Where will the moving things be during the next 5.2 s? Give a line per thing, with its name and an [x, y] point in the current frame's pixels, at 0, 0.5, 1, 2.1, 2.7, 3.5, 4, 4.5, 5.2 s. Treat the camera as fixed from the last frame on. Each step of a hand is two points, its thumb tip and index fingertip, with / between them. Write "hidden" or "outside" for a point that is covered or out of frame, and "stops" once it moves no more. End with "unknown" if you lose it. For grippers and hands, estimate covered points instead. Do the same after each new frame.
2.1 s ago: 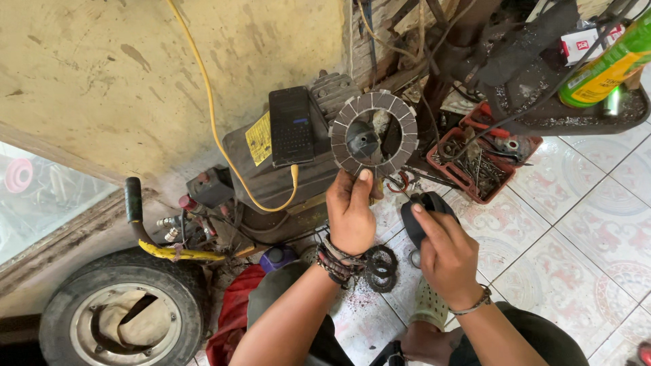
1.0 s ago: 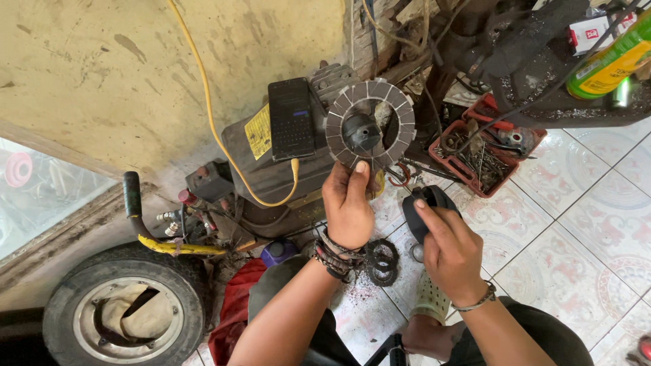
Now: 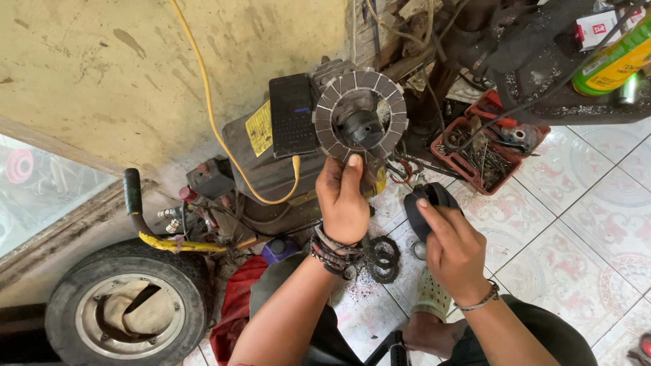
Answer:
ring-shaped clutch friction plate: [360, 116] [371, 119] [365, 118] [381, 124] [382, 125] [375, 124] [387, 126] [366, 121] [371, 123]
left hand: [349, 158]/[364, 169] [361, 161]/[374, 173] [358, 159]/[372, 175] [370, 164]/[381, 180] [371, 165]/[383, 181] [365, 164]/[378, 178] [373, 166]/[387, 183] [355, 160]/[371, 171] [358, 165]/[374, 175]

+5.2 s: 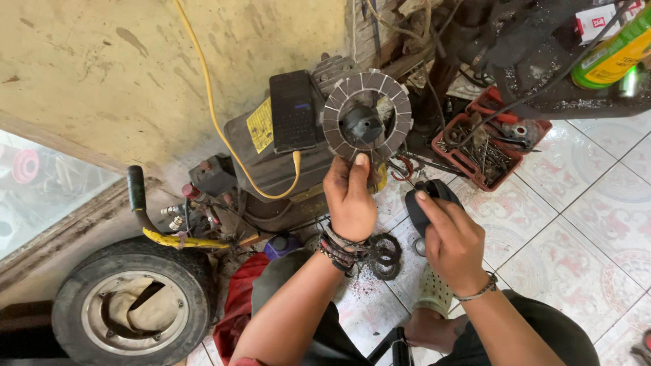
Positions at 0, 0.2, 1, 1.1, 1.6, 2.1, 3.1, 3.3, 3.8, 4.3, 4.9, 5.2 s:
ring-shaped clutch friction plate: [367, 117] [374, 118] [369, 115] [376, 119] [367, 118] [381, 121] [364, 111] [381, 117] [390, 120] [398, 126] [415, 132] [419, 134]
thin metal hand file: [409, 182] [406, 178] [409, 182] [407, 180] [407, 182] [409, 180] [413, 162] [420, 162] [422, 153] [452, 162] [421, 172] [421, 173]
left hand: [355, 158]/[371, 168] [363, 158]/[376, 171] [364, 156]/[377, 170] [366, 159]/[379, 172] [359, 157]/[373, 173] [369, 162]/[382, 175] [357, 155]/[370, 169] [365, 159]/[377, 167] [374, 159]/[384, 169] [386, 161]/[395, 174] [401, 169]/[409, 177] [402, 170]/[413, 175]
right hand: [439, 216]/[420, 195] [435, 211]/[415, 190] [441, 217]/[421, 196] [436, 212]/[416, 191] [441, 215]/[421, 195] [436, 212]/[417, 191] [452, 217]/[439, 195] [456, 217]/[446, 197] [461, 213]/[450, 188] [466, 197]/[437, 211] [450, 195]/[435, 221] [448, 193]/[435, 221]

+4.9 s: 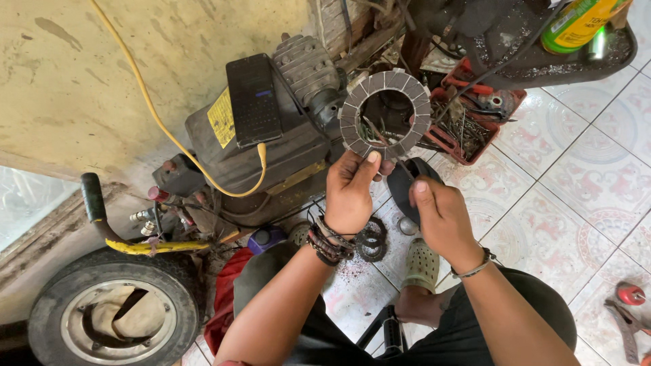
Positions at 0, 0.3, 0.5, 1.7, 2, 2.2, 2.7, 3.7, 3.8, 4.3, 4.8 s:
ring-shaped clutch friction plate: [384, 115] [388, 117] [377, 113] [369, 108] [368, 109] [358, 106] [374, 113] [371, 114] [359, 111] [378, 117] [363, 112]
left hand: [372, 155]/[382, 163] [374, 156]/[385, 160] [365, 152]/[375, 157] [353, 152]/[363, 155] [357, 148]/[368, 152] [349, 150]/[358, 155] [359, 150]/[373, 158] [356, 156]/[366, 165] [347, 155]/[358, 166] [364, 159]/[375, 170] [353, 156]/[365, 164]
right hand: [425, 178]/[413, 206] [423, 176]/[413, 205] [417, 180]/[410, 207] [416, 181]/[407, 210] [415, 180]/[406, 208] [412, 182]/[406, 210] stops

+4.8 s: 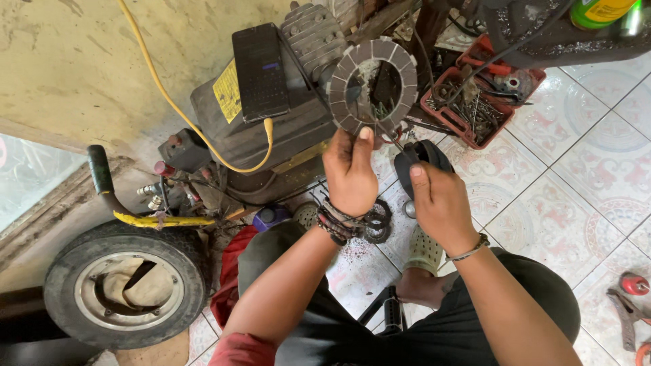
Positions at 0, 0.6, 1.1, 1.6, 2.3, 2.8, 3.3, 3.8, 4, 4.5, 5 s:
ring-shaped clutch friction plate: [373, 86] [363, 83] [380, 91] [381, 92] [389, 98] [377, 90] [368, 89] [381, 92] [364, 86] [382, 92] [384, 93]

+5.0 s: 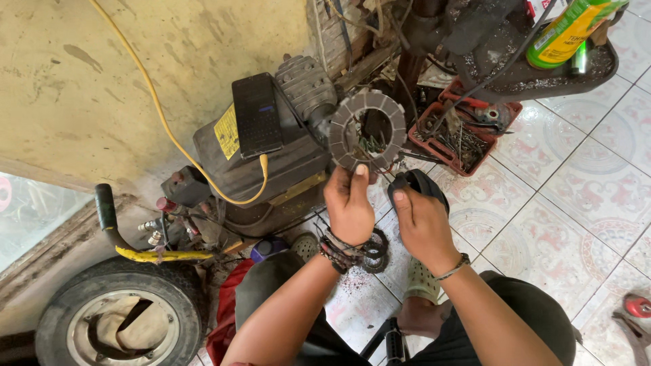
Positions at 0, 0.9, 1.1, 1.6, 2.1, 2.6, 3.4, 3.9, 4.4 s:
ring-shaped clutch friction plate: [367, 130] [368, 130] [354, 127] [370, 134] [350, 123] [368, 132] [353, 126] [356, 129] [364, 130]
left hand: [357, 168]/[370, 177] [354, 168]/[366, 174] [350, 164]/[363, 172] [357, 172]/[370, 178] [344, 163]/[356, 171] [355, 170]/[369, 179] [347, 166]/[358, 172] [350, 168]/[361, 176] [355, 169]/[366, 178]

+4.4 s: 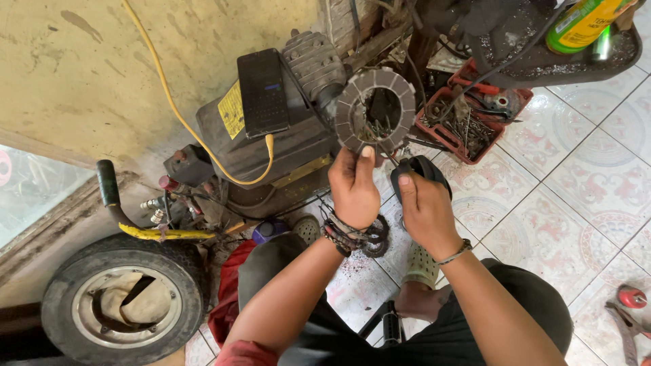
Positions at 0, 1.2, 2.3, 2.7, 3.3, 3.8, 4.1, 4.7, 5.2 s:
ring-shaped clutch friction plate: [374, 112] [366, 109] [349, 105] [348, 103] [292, 88] [123, 62] [166, 81] [171, 82] [156, 85]
thin metal hand file: [392, 160] [390, 160] [388, 162] [389, 162] [399, 141] [284, 11] [248, 23] [262, 27] [248, 23]
left hand: [363, 151]/[374, 162] [357, 146]/[370, 156] [347, 143]/[360, 152] [349, 141]/[363, 148] [297, 128]/[310, 129] [153, 126]/[181, 118] [176, 135]/[198, 132] [178, 138]/[200, 133] [166, 137]/[185, 128]
right hand: [405, 174]/[404, 198] [408, 174]/[405, 200] [406, 179]/[407, 200] [407, 180]/[403, 192] [412, 171]/[400, 192] [295, 62]/[284, 84] [277, 55]/[288, 85] [289, 56]/[296, 74] [272, 57]/[268, 75]

